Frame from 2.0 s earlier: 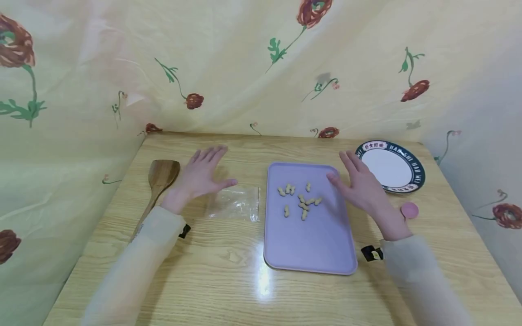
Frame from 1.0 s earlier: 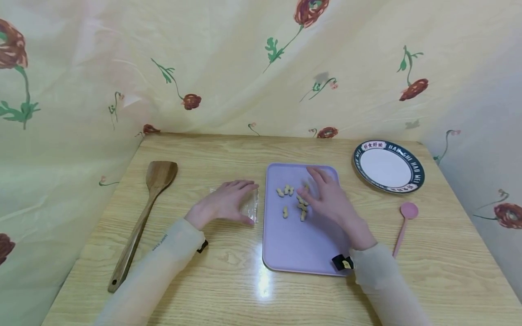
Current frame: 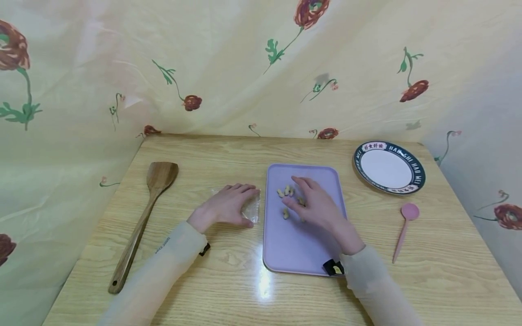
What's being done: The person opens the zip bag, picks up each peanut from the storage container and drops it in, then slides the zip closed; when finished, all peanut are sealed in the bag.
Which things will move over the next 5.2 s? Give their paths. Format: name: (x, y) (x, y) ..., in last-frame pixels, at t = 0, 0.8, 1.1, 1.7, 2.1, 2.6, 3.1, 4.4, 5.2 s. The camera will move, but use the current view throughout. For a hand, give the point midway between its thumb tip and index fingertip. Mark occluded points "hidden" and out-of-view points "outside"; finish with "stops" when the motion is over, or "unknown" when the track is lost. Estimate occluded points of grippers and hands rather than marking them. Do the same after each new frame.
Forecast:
clear plastic zip bag: (241, 206) (255, 206) (259, 205) (270, 205) (271, 205) (271, 205) (271, 205) (263, 204) (263, 204)
left hand: (266, 207) (278, 205) (280, 203) (288, 202) (289, 204) (289, 202) (281, 181) (281, 195) (278, 198)
right hand: (296, 188) (284, 198) (283, 199) (288, 201) (289, 203) (289, 203) (290, 201) (280, 203) (280, 204)

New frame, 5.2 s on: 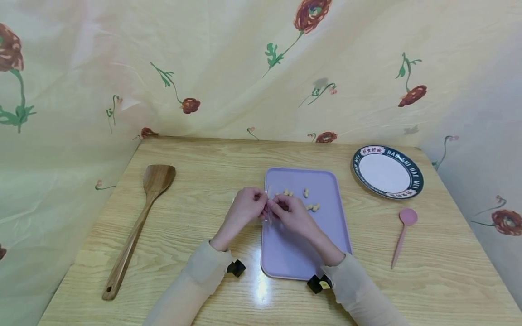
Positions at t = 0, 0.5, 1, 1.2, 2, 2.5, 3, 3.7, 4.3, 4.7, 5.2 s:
left hand: (276, 202) (276, 204) (276, 204) (276, 204) (274, 204) (270, 205) (268, 203) (263, 207) (260, 210) (261, 209) (268, 197)

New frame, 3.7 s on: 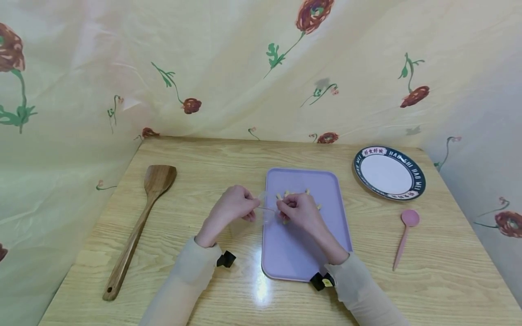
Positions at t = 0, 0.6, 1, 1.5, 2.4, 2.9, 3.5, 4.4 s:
left hand: (264, 208) (261, 211) (262, 210) (269, 197) (280, 205) (278, 203) (275, 203) (270, 207)
right hand: (287, 207) (288, 207) (286, 207) (287, 206) (286, 205) (286, 204) (299, 193) (324, 209)

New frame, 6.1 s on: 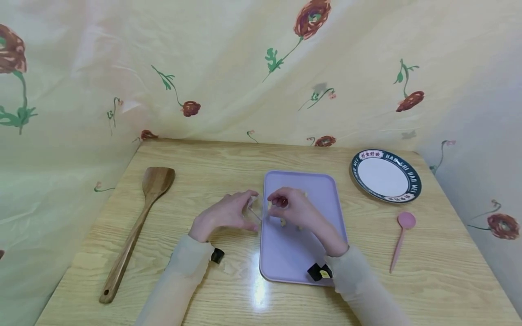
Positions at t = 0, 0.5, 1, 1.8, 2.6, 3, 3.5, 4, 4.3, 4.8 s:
peanut in shell: (305, 196) (305, 196) (305, 196) hidden (305, 196) (304, 196) (301, 193) (287, 194) (277, 199) (265, 208)
right hand: (277, 207) (272, 211) (271, 213) (285, 202) (312, 196) (311, 197) (308, 195) (294, 196) (285, 202) (273, 210)

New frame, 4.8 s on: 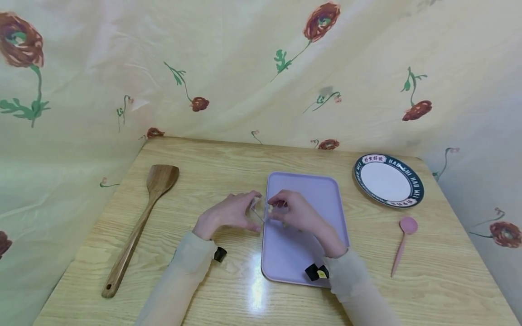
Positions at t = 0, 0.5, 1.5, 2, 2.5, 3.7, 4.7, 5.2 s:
peanut in shell: (309, 213) (309, 213) (309, 213) (309, 213) (309, 213) (310, 213) (294, 204) (271, 211)
right hand: (277, 210) (273, 212) (274, 212) (290, 204) (317, 205) (320, 213) (305, 205) (281, 212)

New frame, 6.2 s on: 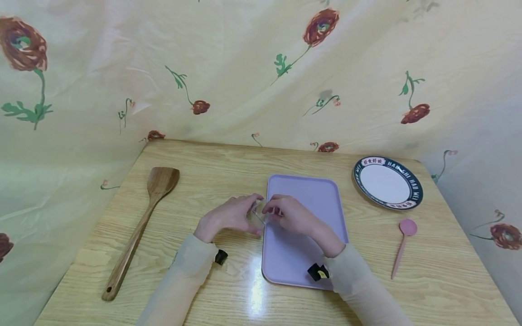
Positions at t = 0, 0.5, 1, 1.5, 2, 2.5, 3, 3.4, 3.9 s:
peanut in shell: (301, 211) (301, 211) (301, 211) (301, 211) (302, 210) (302, 209) (295, 200) (279, 202) (268, 209)
right hand: (275, 216) (286, 209) (309, 203) (309, 207) (308, 210) (309, 208) (303, 200) (286, 203) (277, 209)

